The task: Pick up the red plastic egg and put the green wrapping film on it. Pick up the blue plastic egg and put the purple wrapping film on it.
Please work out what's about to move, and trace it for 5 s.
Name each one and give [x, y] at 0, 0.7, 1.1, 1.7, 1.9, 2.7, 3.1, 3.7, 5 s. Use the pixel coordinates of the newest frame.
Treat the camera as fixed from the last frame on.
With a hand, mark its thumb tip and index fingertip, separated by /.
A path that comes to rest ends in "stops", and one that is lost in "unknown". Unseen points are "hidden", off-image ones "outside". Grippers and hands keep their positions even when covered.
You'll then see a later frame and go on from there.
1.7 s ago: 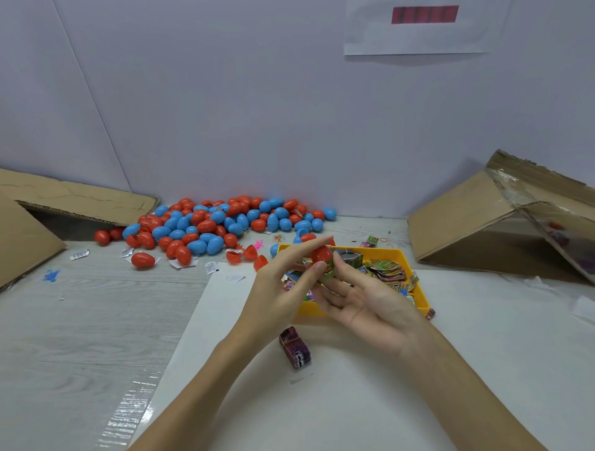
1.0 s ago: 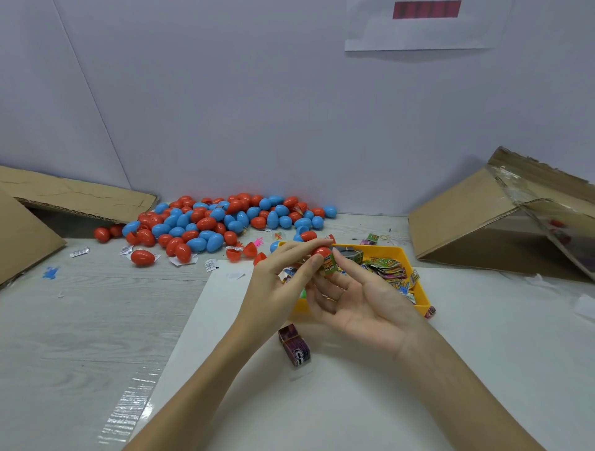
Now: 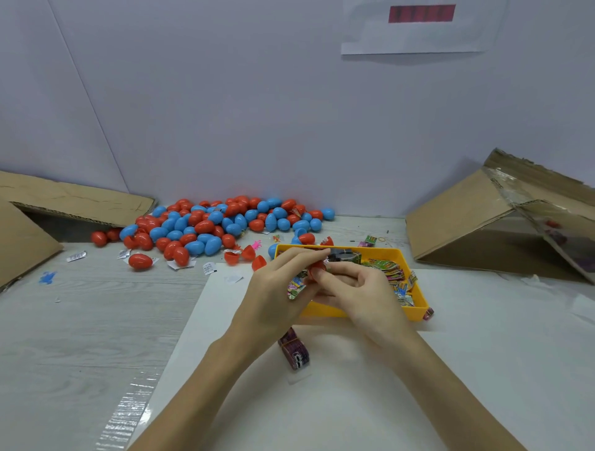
red plastic egg: [317, 268] [544, 191] hidden hidden hidden hidden hidden hidden hidden
blue plastic egg: hidden hidden hidden hidden [255, 241] [331, 265] [330, 262] [318, 262] [296, 254]
left hand: [317, 281]/[324, 248] [295, 256]/[298, 248] [230, 262]/[218, 249] [231, 243]/[229, 236] [262, 236]/[256, 232] [324, 264]/[330, 251] [337, 275]/[330, 241] [306, 251]/[318, 251] [284, 244]/[302, 241]
right hand: [312, 267]/[314, 261] [462, 178]/[432, 187] [355, 239]/[339, 254] [339, 256]/[341, 257] [337, 256]/[337, 253] [320, 263]/[327, 266] [347, 246]/[326, 272] [327, 257]/[322, 252] [317, 285]/[324, 281]

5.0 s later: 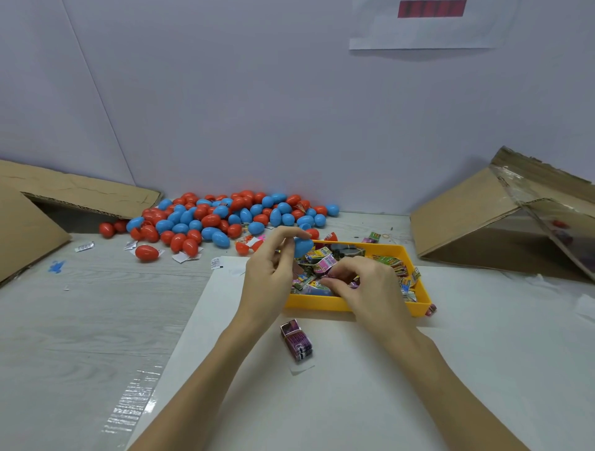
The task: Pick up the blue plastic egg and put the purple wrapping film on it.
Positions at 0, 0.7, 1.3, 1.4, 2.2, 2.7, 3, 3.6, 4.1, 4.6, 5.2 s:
blue plastic egg: [301, 247] [324, 259] [329, 264] [329, 264] [320, 252] [319, 252] [322, 250] [327, 246] [325, 248] [323, 251] [324, 255]
purple wrapping film: hidden [342, 262] [346, 263] [345, 265] [332, 247] [330, 248] [336, 245] [333, 259] [332, 260] [328, 263] [327, 264]
left hand: [290, 237]/[307, 235] [316, 252]/[325, 246] [329, 262]/[334, 250] [331, 263]/[332, 244] [322, 253]/[319, 240] [319, 253]/[320, 239] [328, 262]/[323, 229] [326, 255]/[324, 228] [327, 255]/[326, 233] [324, 251]/[325, 239] [318, 249]/[326, 247]
right hand: [321, 279]/[328, 276] [348, 241]/[340, 268] [351, 242]/[342, 274] [350, 241]/[341, 274] [330, 253]/[336, 236] [329, 254]/[332, 231] [333, 253]/[334, 236] [337, 248]/[317, 249] [332, 249]/[315, 251] [327, 250]/[310, 257] [325, 251]/[307, 260]

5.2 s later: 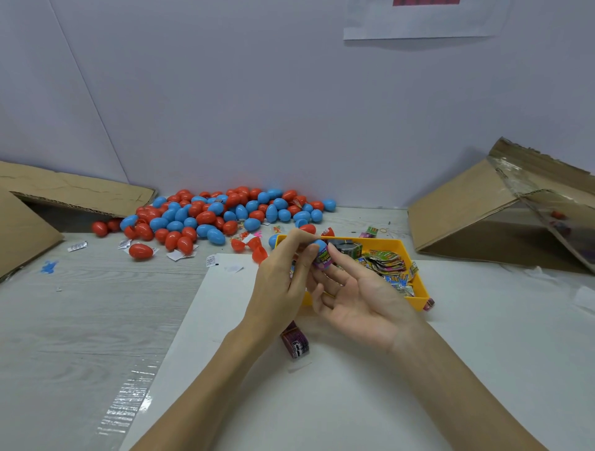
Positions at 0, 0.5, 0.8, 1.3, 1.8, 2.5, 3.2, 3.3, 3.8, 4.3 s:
blue plastic egg: [320, 251] [317, 250] [318, 251] [319, 256] [319, 260] [323, 251] [320, 245] [316, 249] [473, 171] [400, 207]
purple wrapping film: [323, 259] [320, 259] [321, 258] [312, 256] [325, 257] [328, 247] [325, 245] [322, 247] [466, 175] [399, 208]
left hand: [313, 245]/[322, 243] [316, 246]/[320, 244] [313, 245]/[319, 250] [323, 266]/[328, 238] [319, 274]/[322, 250] [320, 261]/[317, 238] [323, 255]/[316, 226] [326, 260]/[320, 231] [306, 242]/[307, 239] [266, 231]/[276, 238]
right hand: [320, 246]/[302, 256] [319, 247]/[296, 253] [320, 245]/[302, 251] [324, 244]/[310, 250] [303, 260]/[321, 252] [309, 254]/[324, 243] [339, 237]/[328, 237] [328, 241]/[324, 237] [470, 176]/[445, 168] [374, 233]/[358, 235]

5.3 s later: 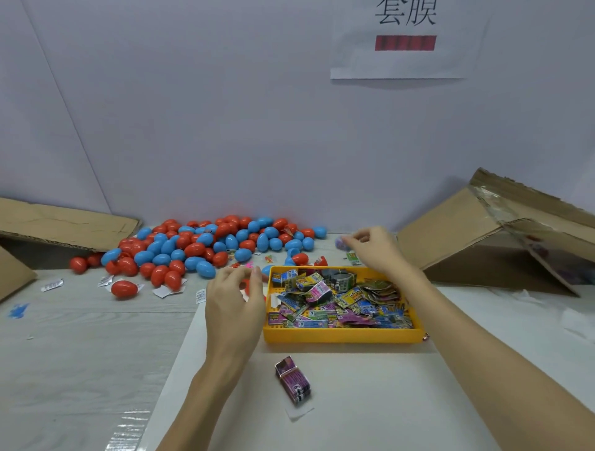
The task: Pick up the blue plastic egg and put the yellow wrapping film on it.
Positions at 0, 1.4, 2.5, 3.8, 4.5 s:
blue plastic egg: [243, 255] [239, 253] [318, 280] [296, 282] [297, 285]
left hand: [253, 268]/[263, 275] [246, 253]/[246, 255] [318, 293]/[313, 269] [300, 278]/[304, 270] [305, 290]/[310, 275]
right hand: [341, 234]/[345, 245] [362, 264]/[350, 272] [333, 266]/[321, 281] [338, 301]/[346, 292] [332, 289]/[342, 295]

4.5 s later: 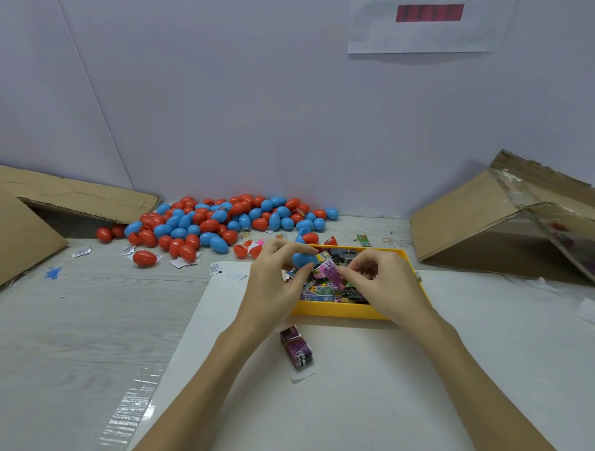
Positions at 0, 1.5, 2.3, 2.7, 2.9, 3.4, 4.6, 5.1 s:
blue plastic egg: [304, 260] [306, 256] [308, 258] [323, 265] [322, 261] [316, 254] [322, 252] [322, 256]
yellow wrapping film: hidden [335, 262] [344, 262] [341, 263] [336, 261] [329, 246] [326, 261] [326, 263]
left hand: [311, 264]/[317, 250] [321, 255]/[328, 246] [316, 261]/[325, 244] [329, 272]/[322, 253] [328, 270]/[324, 249] [319, 258]/[314, 241] [308, 244]/[322, 228] [320, 254]/[328, 233]
right hand: [338, 266]/[347, 272] [338, 260]/[328, 250] [345, 249]/[343, 261] [344, 246]/[340, 258] [339, 253]/[334, 258] [331, 253]/[334, 241] [329, 252]/[314, 257] [325, 252]/[311, 261]

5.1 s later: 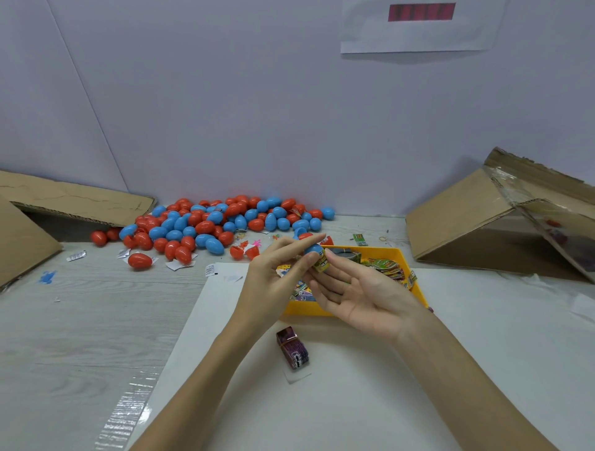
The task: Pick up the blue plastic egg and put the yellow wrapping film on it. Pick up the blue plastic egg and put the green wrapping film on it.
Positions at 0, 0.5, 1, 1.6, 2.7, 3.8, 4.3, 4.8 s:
blue plastic egg: [317, 256] [318, 259] [324, 261] [320, 261] [319, 263] [588, 203] hidden hidden
yellow wrapping film: [321, 263] [320, 263] [321, 255] [325, 260] [324, 263] [589, 202] hidden hidden
left hand: [315, 255]/[322, 233] [312, 252]/[321, 233] [322, 262]/[327, 238] [315, 274]/[320, 248] [315, 275]/[317, 251] [310, 260]/[310, 256] [246, 243]/[250, 236] [276, 231]/[273, 220]
right hand: [320, 253]/[306, 262] [319, 253]/[305, 261] [326, 246]/[310, 254] [308, 258]/[320, 251] [303, 261]/[315, 249] [460, 188]/[443, 177] [354, 243]/[337, 249] [351, 246]/[335, 252]

